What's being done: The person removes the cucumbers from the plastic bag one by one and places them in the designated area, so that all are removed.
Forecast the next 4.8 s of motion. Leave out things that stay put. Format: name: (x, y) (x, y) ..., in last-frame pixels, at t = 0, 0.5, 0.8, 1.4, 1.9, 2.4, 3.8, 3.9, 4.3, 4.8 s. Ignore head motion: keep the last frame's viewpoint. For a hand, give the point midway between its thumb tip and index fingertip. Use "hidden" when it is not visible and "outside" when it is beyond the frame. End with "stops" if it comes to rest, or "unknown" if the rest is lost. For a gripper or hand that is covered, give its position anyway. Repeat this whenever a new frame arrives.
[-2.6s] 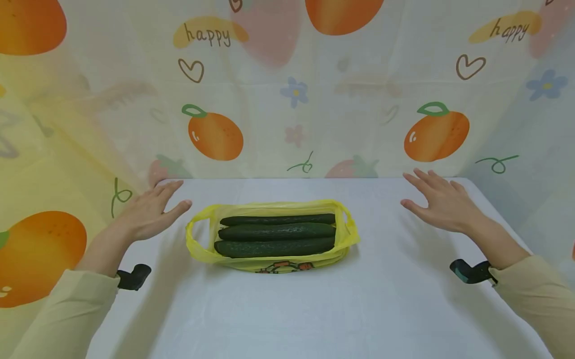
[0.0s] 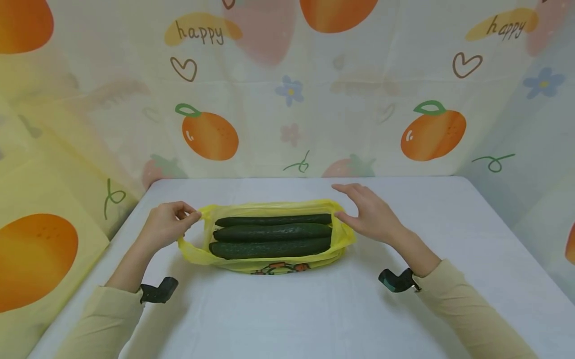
dark green cucumber: (271, 232) (271, 232) (271, 232) (271, 232) (271, 232) (270, 233) (276, 224) (280, 223) (299, 219) (323, 211)
right hand: (329, 201) (319, 205) (306, 209) (289, 218) (282, 228) (280, 231) (291, 222) (295, 222) (312, 218) (338, 210)

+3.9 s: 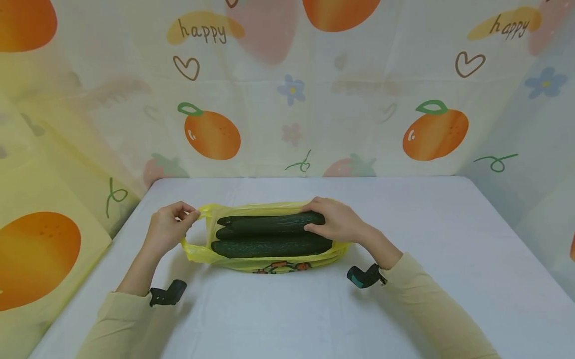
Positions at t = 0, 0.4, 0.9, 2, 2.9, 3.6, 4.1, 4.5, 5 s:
dark green cucumber: (282, 222) (301, 218) (325, 210) (370, 194) (385, 199) (389, 202) stops
right hand: (297, 221) (314, 217) (340, 210) (384, 196) (398, 200) (400, 202) (402, 202) stops

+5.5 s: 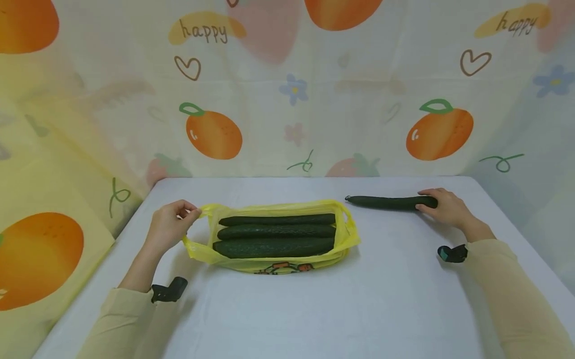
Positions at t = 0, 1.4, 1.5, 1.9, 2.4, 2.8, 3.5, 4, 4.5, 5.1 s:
right hand: (411, 200) (381, 197) (375, 198) (353, 202) (324, 217) (302, 227) (284, 242) (280, 247) stops

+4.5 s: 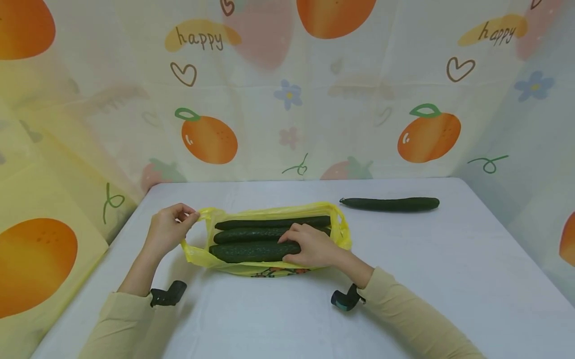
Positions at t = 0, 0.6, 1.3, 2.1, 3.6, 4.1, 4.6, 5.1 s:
dark green cucumber: (270, 251) (270, 251) (271, 242) (287, 230) (358, 205) (376, 204) (389, 207) (393, 211)
right hand: (276, 251) (276, 249) (277, 240) (297, 229) (363, 208) (382, 205) (393, 208) (396, 213)

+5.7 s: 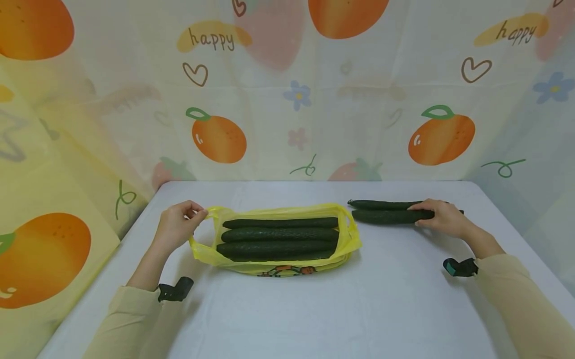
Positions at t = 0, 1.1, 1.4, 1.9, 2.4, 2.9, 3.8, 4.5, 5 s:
right hand: (406, 216) (407, 217) (408, 217) (407, 214) (404, 209) (392, 206) (348, 212) (314, 217) (296, 224)

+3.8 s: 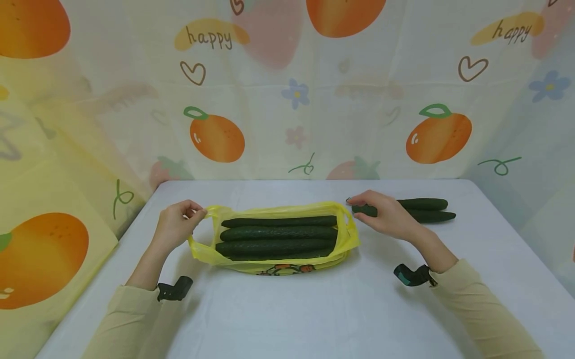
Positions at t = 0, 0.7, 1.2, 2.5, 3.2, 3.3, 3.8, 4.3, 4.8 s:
right hand: (347, 211) (313, 215) (295, 223) (271, 243) (268, 248) stops

